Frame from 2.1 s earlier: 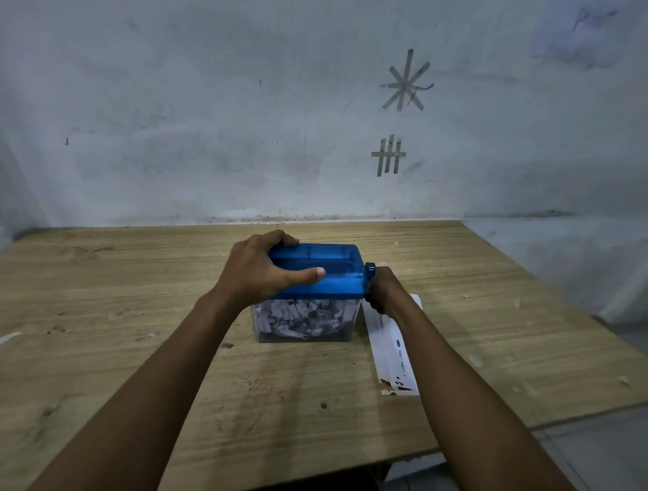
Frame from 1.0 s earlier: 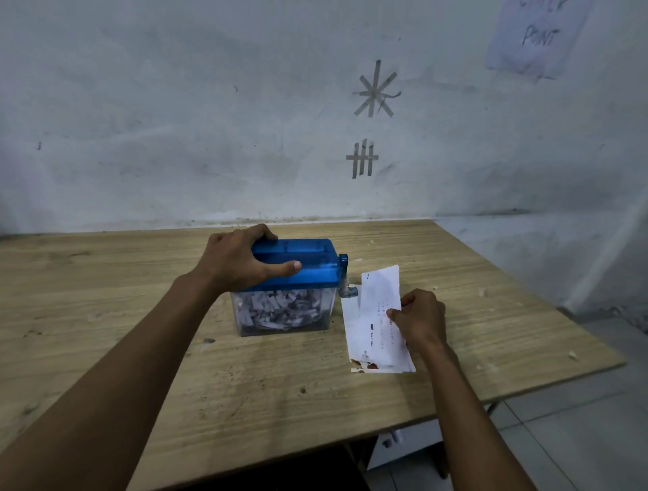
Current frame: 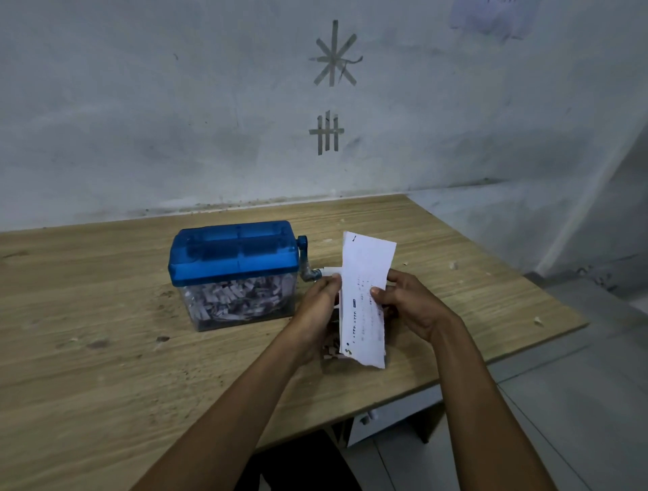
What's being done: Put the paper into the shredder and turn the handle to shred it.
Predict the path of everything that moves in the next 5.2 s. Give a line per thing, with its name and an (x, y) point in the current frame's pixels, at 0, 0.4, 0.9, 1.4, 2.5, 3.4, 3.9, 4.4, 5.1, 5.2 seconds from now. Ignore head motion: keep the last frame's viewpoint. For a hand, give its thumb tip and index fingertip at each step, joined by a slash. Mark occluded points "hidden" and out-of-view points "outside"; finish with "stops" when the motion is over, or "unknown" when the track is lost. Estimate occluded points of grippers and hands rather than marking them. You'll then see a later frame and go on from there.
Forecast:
white paper strip with small print: (366, 299) (373, 310) (380, 312) (384, 303) (353, 244) (205, 175) (210, 178) (211, 184) (210, 200) (209, 200)
left hand: (340, 275)/(352, 282) (351, 275)/(367, 285) (351, 285)/(358, 277) (339, 286)/(346, 293) (342, 256)/(344, 249) (218, 188)/(212, 172) (225, 201)/(219, 185) (228, 197)/(222, 181) (226, 205)/(220, 189) (225, 206)/(220, 192)
right hand: (370, 293)/(362, 280) (364, 281)/(358, 283) (370, 282)/(361, 287) (368, 287)/(358, 297) (382, 210)/(353, 226) (275, 238)/(281, 249) (276, 241)/(285, 260) (276, 242)/(299, 238) (272, 215)/(304, 239) (273, 221)/(296, 241)

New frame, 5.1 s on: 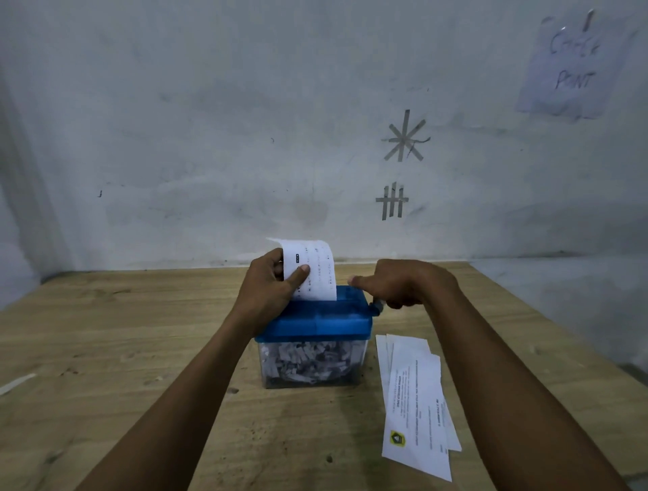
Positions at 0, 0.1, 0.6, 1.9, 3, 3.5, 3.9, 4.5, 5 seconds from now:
left hand: (307, 267)/(302, 252) (307, 268)/(303, 254) (308, 269)/(303, 256) (334, 310)/(293, 286) (336, 313)/(301, 286) (339, 308)/(300, 280) (334, 312)/(308, 271) (333, 319)/(315, 267) (334, 312)/(309, 282)
right hand: (347, 279)/(374, 303) (349, 286)/(366, 305) (369, 264)/(371, 290) (383, 304)/(387, 339) (360, 303)/(356, 314) (384, 320)/(379, 345) (389, 242)/(382, 266) (369, 263)/(362, 272) (370, 311)/(362, 324)

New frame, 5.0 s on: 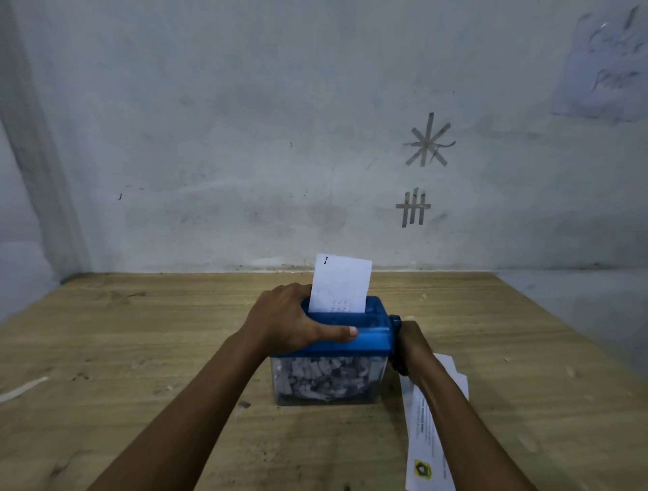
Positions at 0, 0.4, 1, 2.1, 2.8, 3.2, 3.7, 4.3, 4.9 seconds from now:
white paper strip with yellow logo: (426, 435) (426, 435) (426, 435) (426, 435) (426, 435) (426, 435) (426, 435) (441, 440) (451, 446)
white paper strip with three pictures: hidden hidden hidden hidden (479, 458) (479, 458) (479, 458) (479, 458) (462, 436)
left hand: (355, 328)/(326, 293) (355, 333)/(326, 299) (354, 334)/(338, 299) (354, 334)/(339, 297) (356, 330)/(334, 293) (355, 333)/(338, 297) (348, 324)/(327, 289) (364, 340)/(361, 304) (425, 444)/(417, 408)
right hand: (391, 326)/(383, 340) (423, 278)/(415, 319) (387, 293)/(384, 304) (403, 275)/(394, 292) (417, 308)/(412, 337) (403, 282)/(394, 295) (390, 320)/(382, 348) (418, 390)/(478, 394) (435, 396)/(454, 402)

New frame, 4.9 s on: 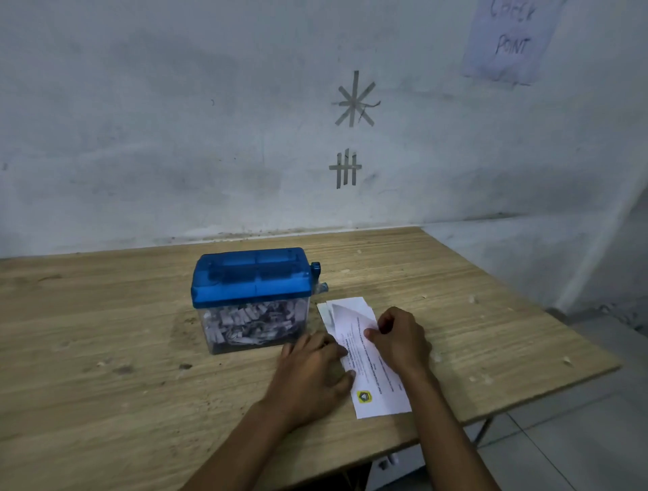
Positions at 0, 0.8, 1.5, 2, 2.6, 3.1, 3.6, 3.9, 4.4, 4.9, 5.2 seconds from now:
white paper strip with yellow logo: (373, 363) (384, 343) (416, 333) (422, 333) (429, 330) (440, 333) (406, 306) (384, 278) (247, 207) (251, 236) (246, 238)
white paper strip with three pictures: (385, 357) (363, 333) (384, 337) (380, 336) (382, 343) (394, 338) (394, 351) stops
left hand: (355, 368)/(349, 342) (346, 311)/(364, 323) (360, 301)/(367, 307) (351, 304)/(352, 309) (342, 313)/(346, 318) (360, 322)/(332, 288) (370, 316)/(374, 323) (368, 303)/(378, 295) (251, 232)/(248, 216) (246, 241)/(246, 224) (243, 246)/(242, 228)
right hand: (366, 331)/(380, 332) (394, 314)/(390, 299) (411, 293)/(405, 301) (424, 298)/(422, 306) (435, 309)/(430, 314) (441, 315)/(452, 305) (411, 298)/(410, 278) (394, 254)/(398, 234) (312, 266)/(319, 266) (301, 261)/(311, 273) (301, 264)/(306, 289)

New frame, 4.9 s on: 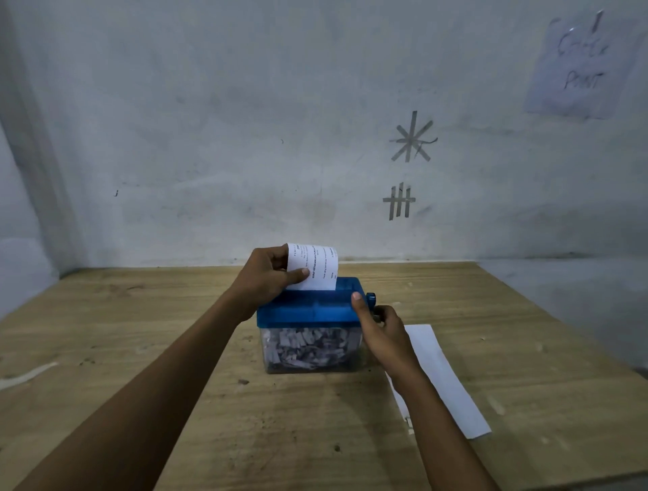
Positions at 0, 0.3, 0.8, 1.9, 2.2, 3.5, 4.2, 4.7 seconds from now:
left hand: (305, 269)/(306, 253) (302, 274)/(302, 257) (307, 280)/(305, 260) (321, 287)/(301, 266) (334, 298)/(298, 268) (333, 307)/(308, 266) (335, 304)/(306, 274) (332, 308)/(308, 274)
right hand: (357, 293)/(363, 304) (357, 296)/(358, 320) (353, 295)/(374, 294) (359, 264)/(364, 281) (357, 290)/(350, 298) (364, 276)/(361, 287) (388, 289)/(384, 323) (372, 242)/(370, 260)

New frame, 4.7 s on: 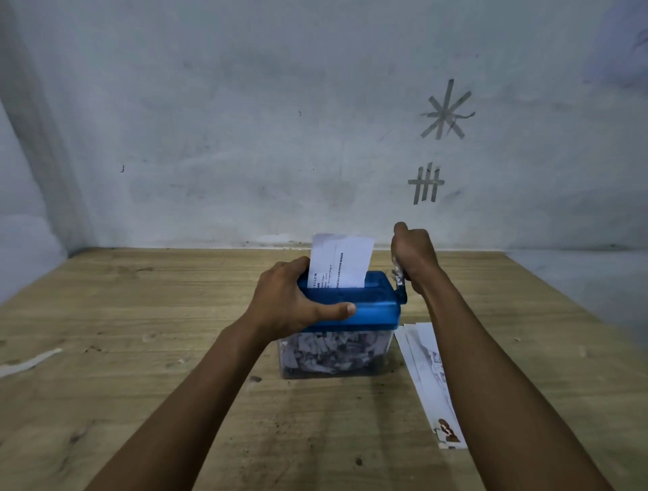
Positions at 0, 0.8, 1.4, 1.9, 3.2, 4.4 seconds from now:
white paper strip with three pictures: (438, 373) (438, 373) (438, 373) (438, 373) (438, 373) (463, 381)
left hand: (356, 306)/(327, 264) (356, 299)/(316, 281) (354, 309)/(328, 274) (359, 308)/(328, 271) (354, 318)/(331, 275) (387, 339)/(376, 277)
right hand: (400, 229)/(397, 250) (411, 317)/(403, 340) (404, 229)/(397, 251) (405, 307)/(391, 326) (382, 296)/(377, 302) (459, 373)/(482, 372)

